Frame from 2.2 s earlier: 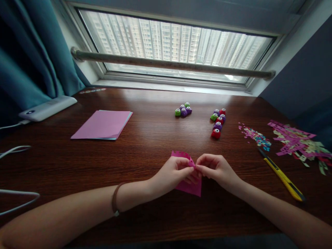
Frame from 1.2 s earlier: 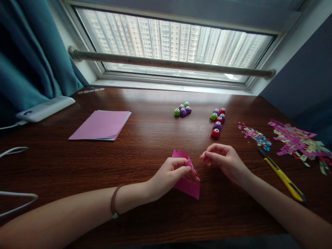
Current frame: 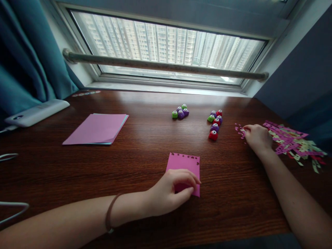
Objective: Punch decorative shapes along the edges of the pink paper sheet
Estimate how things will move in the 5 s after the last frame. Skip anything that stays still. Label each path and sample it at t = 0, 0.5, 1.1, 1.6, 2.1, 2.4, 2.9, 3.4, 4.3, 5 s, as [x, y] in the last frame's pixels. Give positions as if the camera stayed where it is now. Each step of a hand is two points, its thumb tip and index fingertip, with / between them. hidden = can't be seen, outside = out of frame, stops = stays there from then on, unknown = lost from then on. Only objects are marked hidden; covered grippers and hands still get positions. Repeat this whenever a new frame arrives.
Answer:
red craft punch: [213, 135] [213, 135] [213, 135] [213, 135] [213, 135] [212, 133] [211, 128] stops
green craft punch: [175, 114] [175, 114] [175, 114] [175, 114] [175, 114] [175, 114] [175, 114] [175, 114] [174, 115] [201, 143]
left hand: [193, 191]/[199, 194] [190, 193]/[197, 184] [194, 192]/[198, 177] unknown
right hand: [246, 129]/[243, 128] [248, 130]/[244, 127] [245, 131]/[243, 129] [244, 130]/[242, 128] [221, 136]/[217, 137] [215, 140]/[210, 138] [215, 140]/[209, 133] [212, 141]/[206, 135] [176, 116]/[173, 114] [202, 145]/[198, 140]

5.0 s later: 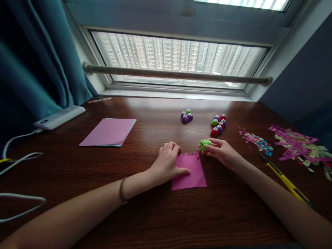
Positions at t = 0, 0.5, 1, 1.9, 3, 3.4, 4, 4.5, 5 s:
green craft punch: [205, 145] [207, 145] [204, 151] [201, 154] [199, 160] stops
left hand: [191, 173]/[182, 154] [186, 161]/[181, 154] [182, 149]/[182, 151] [181, 149]/[180, 150] [193, 179]/[193, 154] [194, 184]/[196, 157] [195, 184]/[195, 157] [199, 181]/[202, 152] [199, 176]/[204, 157]
right hand: [205, 147]/[202, 143] [206, 152]/[205, 144] [204, 157]/[201, 150] [203, 159]/[199, 154] [202, 164]/[198, 160] [201, 164]/[196, 160] [202, 164]/[196, 159] [200, 156]/[198, 143] [199, 157]/[196, 143]

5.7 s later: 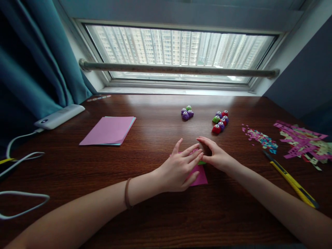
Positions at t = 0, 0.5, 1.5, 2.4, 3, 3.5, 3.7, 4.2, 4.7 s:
green craft punch: [202, 160] [201, 161] [200, 160] [213, 136] stops
left hand: [199, 173]/[206, 157] [199, 173]/[205, 157] [197, 178]/[199, 154] [197, 177]/[200, 156] [196, 177]/[200, 157] unknown
right hand: [199, 156]/[197, 140] [199, 157]/[197, 145] [202, 163]/[200, 158] [205, 149]/[207, 146] [203, 154]/[205, 156] [251, 128]/[250, 126] [259, 128]/[258, 127] [253, 118]/[253, 119] [195, 125]/[195, 123]

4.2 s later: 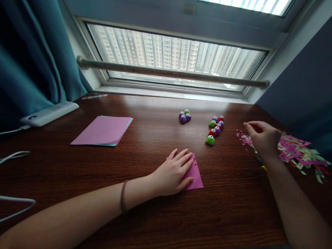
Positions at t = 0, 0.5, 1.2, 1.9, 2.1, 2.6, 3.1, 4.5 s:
purple craft punch: [183, 119] [183, 119] [185, 123] [204, 160] [204, 162] [204, 161] [202, 164] [199, 166]
left hand: [193, 180]/[197, 160] [194, 182]/[198, 158] [194, 187]/[193, 154] [194, 183]/[194, 154] unknown
right hand: [247, 124]/[247, 125] [193, 129]/[192, 126] [183, 126]/[184, 121] [204, 165]/[202, 157] [205, 168]/[202, 160] [204, 166]/[202, 157] [204, 169]/[199, 162] [201, 165]/[199, 155]

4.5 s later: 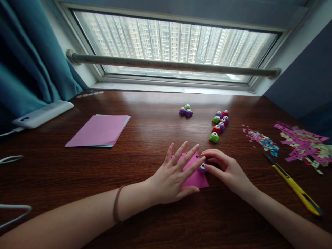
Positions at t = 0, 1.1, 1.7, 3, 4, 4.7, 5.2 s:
purple craft punch: [202, 168] hidden hidden [211, 144] stops
left hand: [198, 190]/[205, 160] [204, 193]/[209, 168] [202, 192]/[208, 162] [198, 187]/[202, 159] [198, 188]/[202, 162] stops
right hand: [204, 167]/[202, 156] [203, 162]/[200, 154] [201, 162]/[199, 153] [211, 148]/[214, 142] [205, 164]/[207, 167] [207, 165]/[208, 166] [230, 139]/[230, 138]

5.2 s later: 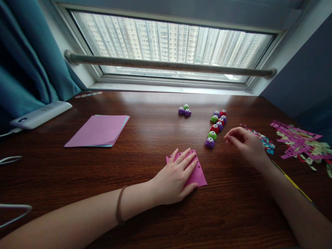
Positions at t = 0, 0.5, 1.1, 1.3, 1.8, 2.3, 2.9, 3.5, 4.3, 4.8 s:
pink punched paper sheet: [187, 169] [187, 169] [187, 169] [187, 169] [187, 169] [187, 169] [182, 165] [181, 165] [182, 166] [184, 164]
green craft punch: [212, 136] [212, 136] [211, 132] [209, 129] stops
purple craft punch: [210, 142] [210, 142] [204, 135] [201, 133] stops
purple craft punch: [187, 113] [187, 113] [187, 113] [187, 113] [187, 113] [187, 113] [187, 113] [187, 113] [196, 147] [207, 159]
right hand: [227, 138]/[227, 137] [261, 128]/[258, 127] [212, 149]/[206, 140] [210, 150]/[206, 136] [207, 154]/[201, 140] [212, 152]/[205, 146] [212, 151]/[207, 149] [192, 118]/[190, 114] [194, 151]/[195, 142] [209, 163]/[206, 157]

